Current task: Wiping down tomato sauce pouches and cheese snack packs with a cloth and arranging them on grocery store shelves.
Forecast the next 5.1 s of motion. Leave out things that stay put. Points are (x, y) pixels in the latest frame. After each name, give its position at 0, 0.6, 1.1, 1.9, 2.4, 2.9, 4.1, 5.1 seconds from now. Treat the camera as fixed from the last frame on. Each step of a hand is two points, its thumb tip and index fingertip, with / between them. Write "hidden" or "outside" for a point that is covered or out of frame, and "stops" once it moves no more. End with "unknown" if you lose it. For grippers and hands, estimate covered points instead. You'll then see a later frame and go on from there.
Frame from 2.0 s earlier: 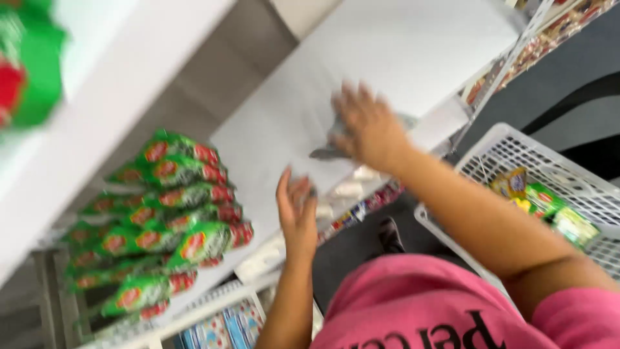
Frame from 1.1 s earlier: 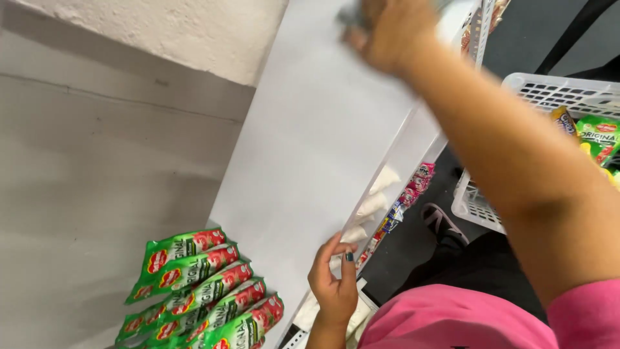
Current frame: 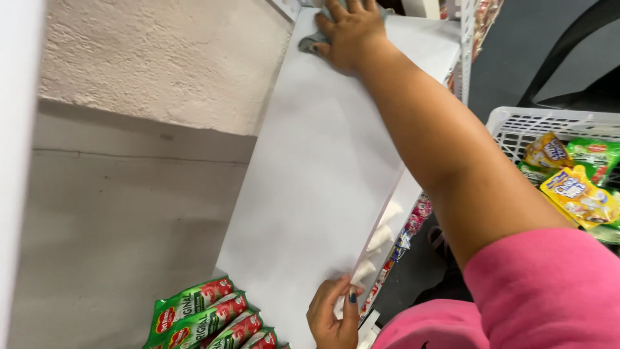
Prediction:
gray-blue cleaning cloth: (325, 34) (439, 46) (325, 250) (250, 190) (298, 135) (376, 45) outside outside
yellow Cheez Whiz pouch: (543, 223) (543, 223) (543, 223) (543, 223) (543, 223) (543, 223) (497, 175) (607, 282)
left hand: (353, 293)/(349, 278) (368, 276)/(366, 256) (295, 309)/(278, 301) (307, 304)/(298, 288) (339, 316)/(331, 295) (364, 294)/(330, 278) (480, 168)/(468, 164) (569, 240)/(599, 208)
right hand: (312, 44)/(319, 13) (382, 94)/(401, 47) (327, 312)/(316, 301) (254, 228)/(243, 221) unknown

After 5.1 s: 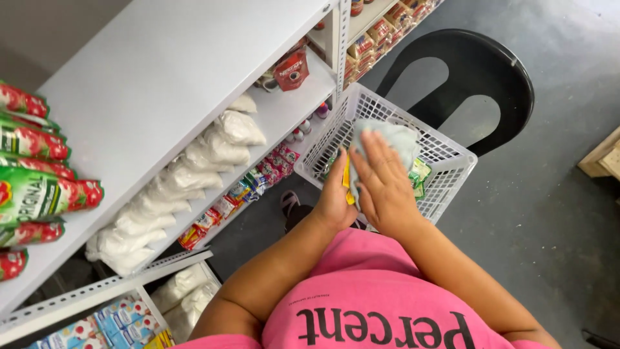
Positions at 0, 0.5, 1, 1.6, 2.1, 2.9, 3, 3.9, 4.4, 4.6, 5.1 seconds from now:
gray-blue cleaning cloth: (389, 147) (370, 162) (361, 220) (437, 180) (373, 201) (412, 193) (396, 156) (329, 159) (268, 69) (251, 44) (250, 42)
yellow Cheez Whiz pouch: (347, 178) (345, 174) (367, 184) (374, 189) (378, 158) (416, 173) (454, 192) (298, 96) outside outside outside
left hand: (339, 153)/(363, 142) (337, 163)/(344, 126) (339, 167)/(352, 125) (351, 166)/(389, 147) (331, 128)/(396, 125) (399, 199)/(446, 149) (439, 250)/(472, 180) (286, 96)/(291, 89) outside outside outside
right hand: (357, 182)/(349, 148) (361, 203)/(356, 165) (380, 181)/(371, 166) (459, 175)/(461, 149) (373, 227)/(374, 187) (423, 180)/(417, 152) (422, 179)/(414, 154) (318, 158)/(326, 117) (204, 33)/outside (208, 17)/outside (243, 36)/(250, 7)

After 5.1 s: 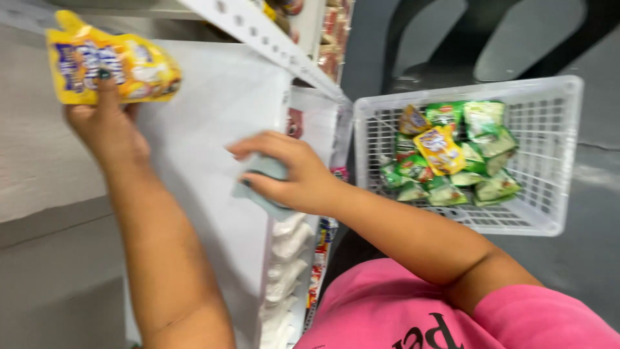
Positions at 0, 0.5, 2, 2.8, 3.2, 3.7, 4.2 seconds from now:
gray-blue cleaning cloth: (263, 182) (446, 123) (474, 188) (583, 200) (589, 224) (583, 247) (546, 209)
yellow Cheez Whiz pouch: (111, 68) (167, 61) stops
yellow Cheez Whiz pouch: (441, 150) (441, 150) (451, 194) (580, 257) (585, 257) (600, 277) (604, 277)
left hand: (109, 77)/(85, 65) (390, 173)/(348, 150) (467, 213)/(425, 171) (560, 245)/(544, 174) (585, 245)/(546, 168) (562, 308)/(538, 204) (533, 283)/(572, 195)
right hand: (250, 181)/(234, 150) (448, 136)/(450, 113) (483, 185)/(473, 173) (574, 215)/(585, 183) (591, 217)/(595, 203) (574, 275)/(570, 253) (557, 175)/(517, 178)

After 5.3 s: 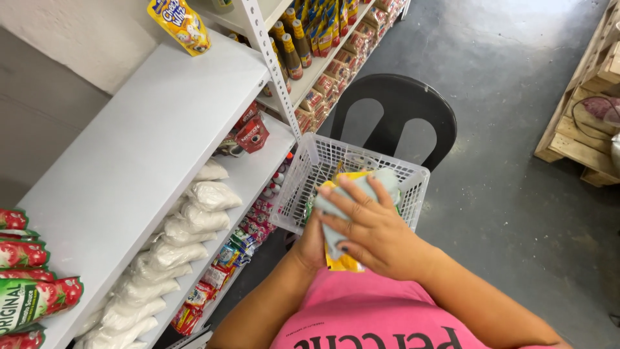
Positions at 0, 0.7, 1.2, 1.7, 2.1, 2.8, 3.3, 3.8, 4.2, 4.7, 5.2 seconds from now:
gray-blue cleaning cloth: (351, 204) (365, 180) (348, 211) (347, 221) (359, 214) (367, 199) (366, 208) (340, 210) (334, 226) (319, 207) (182, 110)
yellow Cheez Whiz pouch: (342, 225) (343, 229) (345, 186) (319, 181) (318, 191) (321, 191) (317, 191) (321, 196) (291, 178) (261, 161) (152, 62)
left hand: (313, 195)/(354, 182) (317, 202)/(350, 188) (321, 198)/(343, 188) (298, 172)/(335, 155) (294, 179)/(329, 159) (301, 187)/(328, 159) (294, 193)/(325, 159) (312, 200)/(325, 185) (308, 192)/(257, 150) (236, 159)/(240, 154) (146, 75)/(145, 71)
right hand: (343, 251)/(322, 215) (351, 205)/(344, 166) (335, 251)/(318, 219) (349, 237)/(342, 202) (346, 235)/(354, 204) (363, 208)/(354, 191) (373, 229)/(367, 187) (343, 196)/(332, 161) (317, 240)/(312, 186) (289, 185)/(286, 177) (174, 118)/(171, 74)

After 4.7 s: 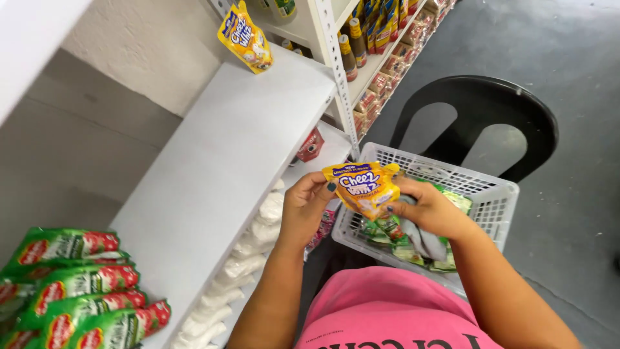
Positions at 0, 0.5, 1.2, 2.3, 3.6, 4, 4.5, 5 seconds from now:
gray-blue cleaning cloth: (422, 236) (269, 127) (267, 130) (349, 139) (457, 220) (500, 214) (465, 220) (472, 204)
yellow Cheez Whiz pouch: (245, 40) (245, 40) (220, 49) (244, 37) stops
yellow Cheez Whiz pouch: (363, 187) (247, 81) (245, 58) (278, 53) stops
yellow Cheez Whiz pouch: (400, 186) (400, 186) (400, 186) (400, 186) (399, 246) (414, 183) (394, 217) (398, 234)
left hand: (333, 183)/(336, 177) (235, 92)/(232, 86) (236, 72)/(217, 59) (231, 87)/(201, 62) (435, 216)/(443, 201) (435, 206)/(455, 194) (399, 207)/(432, 198) (420, 226)/(436, 224)
right hand: (386, 209)/(383, 200) (261, 135)/(260, 91) (250, 89)/(263, 49) (352, 125)/(359, 123) (443, 215)/(459, 203) (453, 254)/(457, 209) (443, 256)/(444, 212) (449, 236)/(455, 191)

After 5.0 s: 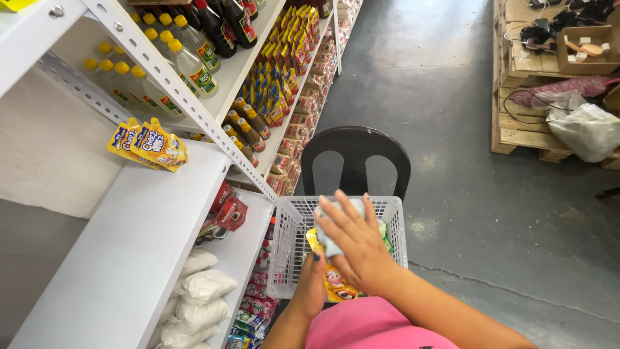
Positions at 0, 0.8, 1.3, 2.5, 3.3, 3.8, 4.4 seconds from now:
gray-blue cleaning cloth: (337, 221) (343, 241) (363, 232) (320, 236) (309, 257) (303, 280) (224, 232)
yellow Cheez Whiz pouch: (331, 269) (306, 222) (334, 243) (321, 258) (288, 241) (281, 241) (205, 189)
left hand: (317, 254)/(338, 248) (280, 232)/(301, 204) (298, 241)/(332, 239) (311, 255)/(323, 244) (258, 245)/(275, 208) (250, 235)/(274, 220) (158, 206)/(158, 203)
right hand: (332, 255)/(317, 214) (343, 221)/(333, 205) (358, 216)/(352, 203) (321, 250)/(314, 208) (315, 269)/(299, 231) (311, 287)/(284, 263) (214, 232)/(217, 189)

